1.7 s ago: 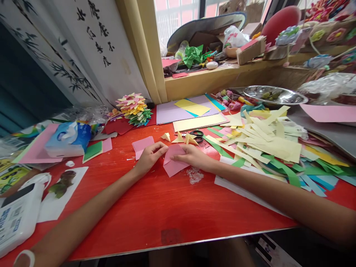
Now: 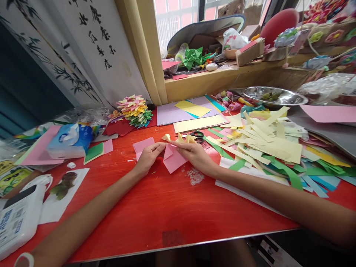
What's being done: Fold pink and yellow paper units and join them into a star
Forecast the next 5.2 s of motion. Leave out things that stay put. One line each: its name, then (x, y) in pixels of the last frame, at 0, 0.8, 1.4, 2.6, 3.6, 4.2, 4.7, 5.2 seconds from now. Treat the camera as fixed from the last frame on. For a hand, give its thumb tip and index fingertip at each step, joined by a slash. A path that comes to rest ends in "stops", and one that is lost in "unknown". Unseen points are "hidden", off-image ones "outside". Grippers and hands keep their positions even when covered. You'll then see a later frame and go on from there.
pink origami paper square: (174, 157) (177, 161) (176, 143) (174, 147) stops
left hand: (166, 146)/(171, 146) (170, 151)/(172, 151) (167, 152)/(167, 138) (171, 152)/(169, 155) (173, 153)/(169, 153) (175, 156)/(174, 153) (173, 155)/(171, 148) (173, 153)/(170, 142)
right hand: (179, 148)/(169, 142) (180, 150)/(171, 143) (176, 148)/(175, 153) (176, 148)/(175, 157) (173, 150)/(172, 155) (174, 150)/(175, 156) (174, 152)/(175, 157) (177, 150)/(175, 154)

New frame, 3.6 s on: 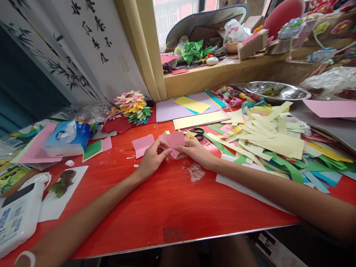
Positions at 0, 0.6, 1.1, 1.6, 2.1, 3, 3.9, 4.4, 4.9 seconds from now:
pink origami paper square: (173, 143) (174, 143) (174, 145) (173, 143) (171, 149) (173, 154) (178, 157) (173, 152) (174, 153)
left hand: (172, 150)/(168, 150) (174, 153)/(173, 150) (173, 152)/(171, 145) (172, 150)/(170, 138) (166, 145)/(165, 145) (167, 147)/(169, 142) (174, 155)/(176, 154) (169, 149)/(176, 146) (170, 149)/(175, 148)
right hand: (173, 147)/(171, 152) (173, 147)/(174, 153) (174, 149)/(174, 154) (177, 147)/(175, 151) (176, 143)/(176, 149) (176, 144)/(176, 151) (177, 143)/(176, 151) (177, 144)/(170, 138) (178, 143)/(175, 145)

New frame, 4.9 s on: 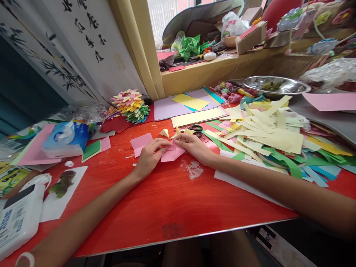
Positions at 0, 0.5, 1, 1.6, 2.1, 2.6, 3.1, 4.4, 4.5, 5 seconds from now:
pink origami paper square: (172, 151) (170, 150) (170, 152) (171, 158) (170, 162) (171, 158) (169, 155) (169, 146) stops
left hand: (168, 147)/(172, 146) (165, 144)/(169, 143) (166, 146)/(170, 144) (168, 147)/(170, 147) (169, 148)/(169, 150) (169, 148)/(168, 152) (167, 145)/(165, 150) (165, 143)/(165, 146) (165, 143)/(165, 147) (164, 144)/(167, 141)
right hand: (176, 141)/(173, 143) (174, 142)/(170, 146) (173, 143)/(170, 149) (170, 151)/(178, 156) (170, 154)/(176, 159) (170, 149)/(184, 152) (172, 149)/(175, 153) (172, 142)/(171, 148) (173, 141)/(171, 148) (174, 141)/(173, 149)

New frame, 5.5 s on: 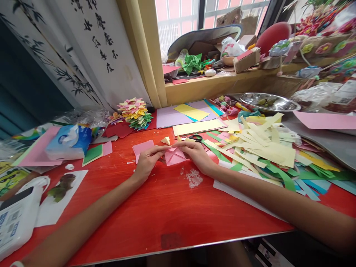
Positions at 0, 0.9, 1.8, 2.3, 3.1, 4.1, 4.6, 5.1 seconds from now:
pink origami paper square: (175, 156) (173, 157) (173, 162) (173, 167) (172, 153) (170, 153) (167, 154) (169, 157)
left hand: (165, 151)/(169, 148) (170, 153)/(171, 152) (170, 154)/(169, 156) (171, 154)/(170, 157) (166, 151)/(168, 148) (164, 148)/(167, 147) (164, 148)/(165, 150) (167, 151)/(168, 145)
right hand: (180, 147)/(173, 148) (177, 149)/(173, 149) (174, 154)/(175, 160) (172, 159)/(177, 166) (178, 150)/(171, 146) (178, 155)/(170, 154) (174, 155)/(167, 152) (172, 158)/(173, 155)

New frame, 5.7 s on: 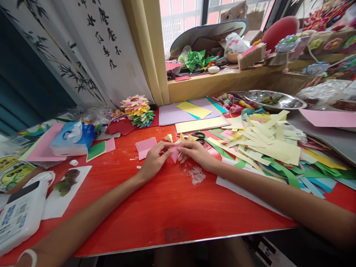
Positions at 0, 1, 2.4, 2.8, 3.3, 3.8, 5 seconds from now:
left hand: (173, 151)/(177, 147) (171, 150)/(170, 148) (174, 152)/(174, 149) (175, 153)/(174, 144) (172, 149)/(170, 153) (171, 149)/(170, 155) (173, 150)/(175, 144)
right hand: (177, 149)/(177, 154) (180, 147)/(179, 144) (180, 149)/(176, 143) (177, 149)/(178, 156) (175, 155)/(178, 161) (175, 155)/(180, 163) (175, 155)/(167, 146)

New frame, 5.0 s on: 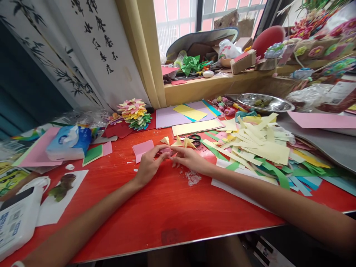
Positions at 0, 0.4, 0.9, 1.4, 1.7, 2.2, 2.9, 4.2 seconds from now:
pink origami paper square: (167, 151) (167, 151) (170, 158) (172, 155) (175, 152) (172, 149) (172, 157) (169, 153)
left hand: (169, 153)/(171, 147) (164, 152)/(171, 143) (170, 155)/(170, 154) (168, 153)/(171, 150) (167, 156)/(172, 152) (166, 152)/(169, 147) (171, 156)/(170, 159) (165, 152)/(170, 155)
right hand: (171, 158)/(164, 149) (172, 154)/(165, 147) (173, 156)/(172, 161) (176, 153)/(173, 152) (177, 150)/(173, 150) (174, 154)/(170, 144) (171, 158)/(173, 163) (172, 153)/(175, 160)

